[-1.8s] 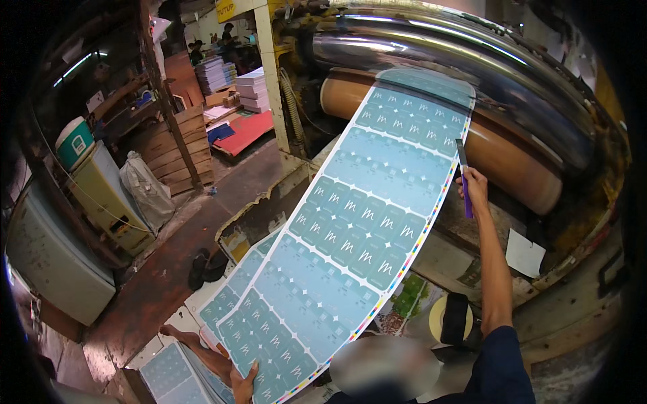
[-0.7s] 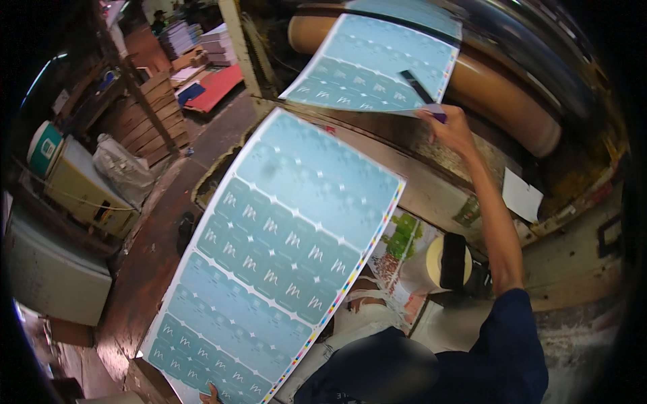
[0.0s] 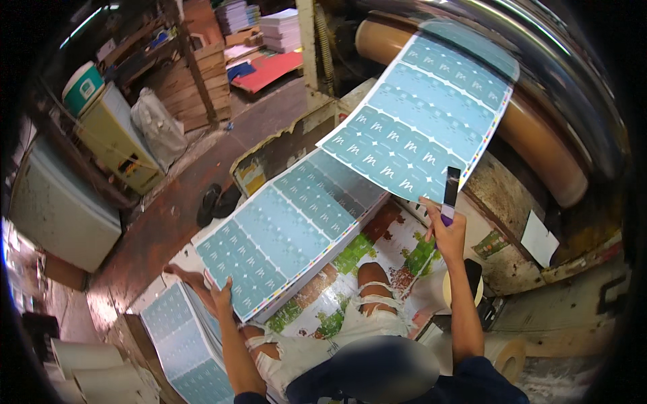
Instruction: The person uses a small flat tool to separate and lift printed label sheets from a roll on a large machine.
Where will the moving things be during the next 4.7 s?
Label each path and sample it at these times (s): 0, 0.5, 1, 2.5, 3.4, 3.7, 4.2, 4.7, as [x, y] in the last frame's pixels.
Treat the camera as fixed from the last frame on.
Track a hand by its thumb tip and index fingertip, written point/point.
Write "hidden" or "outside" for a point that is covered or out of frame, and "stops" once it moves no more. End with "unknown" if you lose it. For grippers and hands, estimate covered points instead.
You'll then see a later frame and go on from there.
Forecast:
purple-handled flat knife: [450, 196] [408, 257] [391, 285] [499, 136] [505, 75] [514, 62] [453, 199] [466, 217]
teal printed label sheet: [288, 228] [272, 245] [262, 245] [262, 245] [262, 245] [262, 245] hidden hidden
teal printed label sheet: [420, 123] [363, 174] [365, 168] [388, 163] [361, 190] [344, 203] [287, 235] [285, 227]
teal printed label sheet: hidden hidden hidden [465, 54] [466, 46] [476, 32] [414, 118] [419, 135]
left hand: [231, 279]/[217, 271] [280, 305]/[255, 285] [320, 286]/[295, 268] [275, 300]/[268, 288] [261, 319]/[243, 308] [240, 323]/[226, 310] [226, 296]/[220, 290] [289, 297]/[254, 272]
right hand: [430, 205]/[424, 202] [391, 257]/[386, 253] [373, 289]/[369, 283] [499, 126]/[495, 128] [499, 82]/[497, 79] [508, 66]/[504, 67] [431, 205]/[427, 196] [438, 232]/[432, 226]

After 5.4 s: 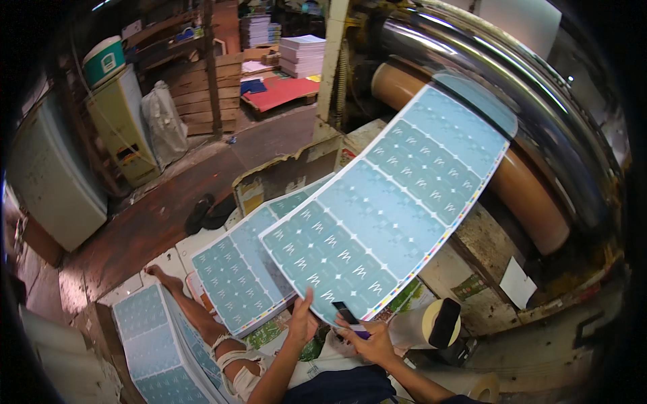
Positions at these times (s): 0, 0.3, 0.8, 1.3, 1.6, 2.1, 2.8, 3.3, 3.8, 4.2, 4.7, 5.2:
purple-handled flat knife: [351, 320] [354, 324] [493, 186] [471, 209] [481, 196] [469, 180] [404, 270] [393, 292] [357, 316] [362, 294] [497, 186] [482, 197]
teal printed label sheet: [389, 207] [383, 207] [368, 223] [346, 235] [342, 243] [303, 269] [268, 260] [265, 265] [239, 273] stops
teal printed label sheet: hidden hidden [472, 116] [472, 116] [472, 116] [458, 129] [362, 247] [374, 235] [383, 215] [386, 208] [375, 219] [359, 226]
left hand: [310, 291]/[316, 283] [312, 304]/[305, 295] [268, 328]/[257, 313] [240, 350]/[231, 336] [229, 362]/[218, 348] [206, 388]/[191, 374] [219, 308]/[214, 301] [257, 326]/[216, 305] [296, 293]/[295, 282] [312, 296]/[300, 283] [280, 316]/[271, 300] [256, 336]/[249, 322]
right hand: [343, 333]/[341, 319] [370, 337]/[360, 323] [498, 177]/[491, 178] [472, 199]/[466, 203] [477, 200]/[483, 182] [470, 187]/[468, 177] [386, 272]/[384, 265] [372, 299]/[369, 293] [340, 325]/[338, 320] [372, 307]/[364, 298] [501, 176]/[495, 175] [485, 191]/[480, 191]

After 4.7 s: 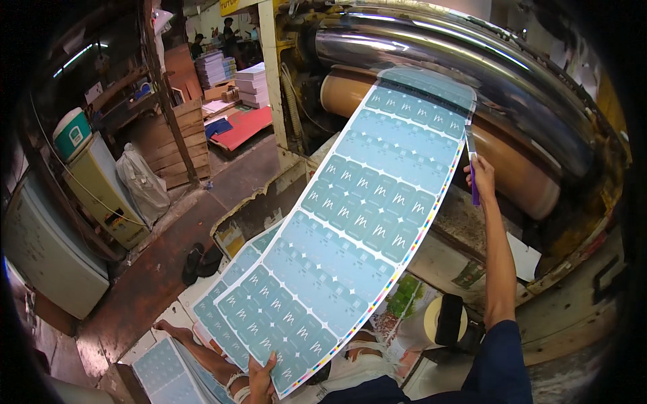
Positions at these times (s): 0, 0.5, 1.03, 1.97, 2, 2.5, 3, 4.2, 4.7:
purple-handled flat knife: [472, 167] [460, 182] [439, 176] [423, 242] [420, 245] [414, 276] [371, 316] [469, 157] [457, 151]
teal printed label sheet: [349, 237] [341, 239] [336, 242] [281, 310] [281, 307] [282, 293] [271, 257] stops
teal printed label sheet: [420, 107] [420, 107] [420, 107] [386, 203] [384, 209] [381, 229] [387, 225] [380, 215] [367, 227]
left hand: [276, 354]/[265, 339] [260, 376]/[251, 364] [252, 387]/[237, 381] [224, 390]/[215, 383] [225, 387]/[216, 379] [238, 340]/[220, 336] [275, 351]/[233, 336] [296, 344]/[285, 335] [285, 369]/[272, 361]
right hand: [474, 155]/[468, 155] [461, 176]/[456, 176] [452, 179]/[447, 159] [423, 242]/[413, 231] [420, 247]/[410, 237] [415, 279]/[402, 265] [371, 322]/[359, 303] [468, 147]/[464, 151] [464, 167]/[465, 147]

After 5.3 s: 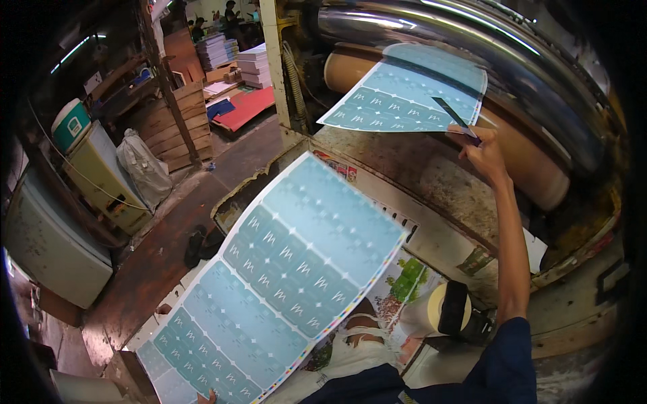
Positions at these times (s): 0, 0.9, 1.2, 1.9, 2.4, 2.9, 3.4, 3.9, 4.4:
purple-handled flat knife: [458, 121] [337, 332] [333, 352] [333, 358] [339, 363] [268, 378] [431, 210] [418, 199] [410, 193]
teal printed label sheet: [283, 283] [214, 323] [167, 354] [167, 354] [167, 354] [167, 354] [167, 354] hidden hidden
teal printed label sheet: [404, 101] [261, 284] [268, 275] [276, 272] [283, 269] [282, 269] [291, 268] [277, 284] [253, 306]
teal printed label sheet: hidden hidden hidden hidden hidden hidden [342, 143] [342, 143] [333, 157]
left hand: [217, 390]/[206, 379] [210, 345]/[191, 336] [258, 339]/[246, 314] outside outside/[179, 378] [232, 363]/[227, 353] [210, 376]/[200, 364] [200, 389]/[192, 384] [188, 390]/[179, 385]
right hand: [460, 138]/[451, 128] [315, 334]/[319, 322] [316, 345]/[319, 335] [314, 357]/[313, 347] [326, 360]/[329, 356] [274, 397]/[272, 390] [431, 200]/[428, 198] [420, 206]/[427, 187] [414, 207]/[401, 192]

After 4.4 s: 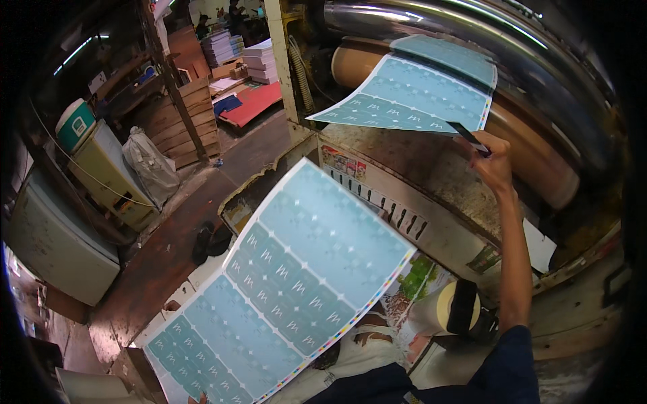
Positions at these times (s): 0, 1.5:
purple-handled flat knife: [470, 139] [445, 245]
teal printed label sheet: [283, 288] [339, 133]
teal printed label sheet: [414, 99] [425, 129]
left hand: [211, 385]/[200, 381] [357, 304]/[448, 192]
right hand: [474, 152]/[463, 138] [430, 257]/[426, 239]

